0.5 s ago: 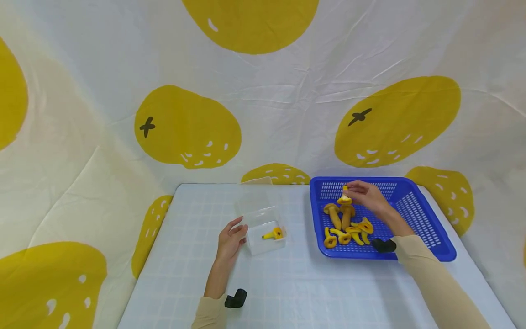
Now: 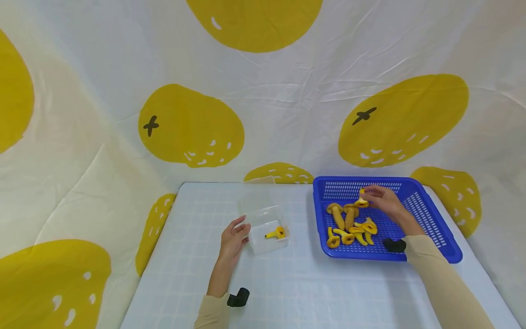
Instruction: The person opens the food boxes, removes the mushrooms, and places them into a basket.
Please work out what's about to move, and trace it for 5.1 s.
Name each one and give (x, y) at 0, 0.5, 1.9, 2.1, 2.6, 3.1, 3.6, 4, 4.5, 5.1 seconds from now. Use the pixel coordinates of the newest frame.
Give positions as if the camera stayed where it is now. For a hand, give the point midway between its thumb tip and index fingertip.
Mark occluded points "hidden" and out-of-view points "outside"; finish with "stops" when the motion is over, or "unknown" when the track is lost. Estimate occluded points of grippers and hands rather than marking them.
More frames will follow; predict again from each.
small yellow chanterelle mushroom: (277, 233) (277, 233) (277, 233) (277, 233) (277, 233) (277, 233) (277, 233) (277, 233) (277, 233) (266, 231)
right hand: (363, 193) (368, 204) (350, 198) (344, 198) (325, 198) (299, 205) (276, 215) (264, 225) (263, 238) (262, 235)

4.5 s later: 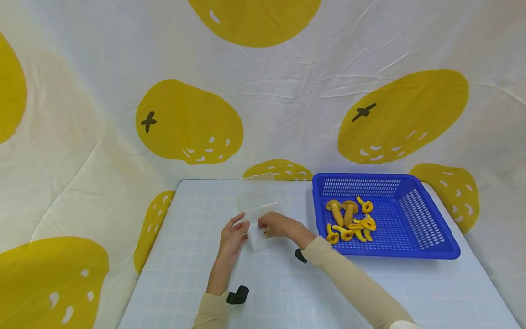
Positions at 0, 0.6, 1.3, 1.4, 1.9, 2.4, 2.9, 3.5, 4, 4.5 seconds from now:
small yellow chanterelle mushroom: (266, 231) (265, 229) (272, 226) (274, 225) (285, 217) (307, 210) (334, 207) (365, 214) (381, 221) (385, 228)
right hand: (262, 235) (262, 232) (264, 220) (265, 218) (278, 209) (304, 201) (333, 199) (366, 206) (382, 213) (384, 222)

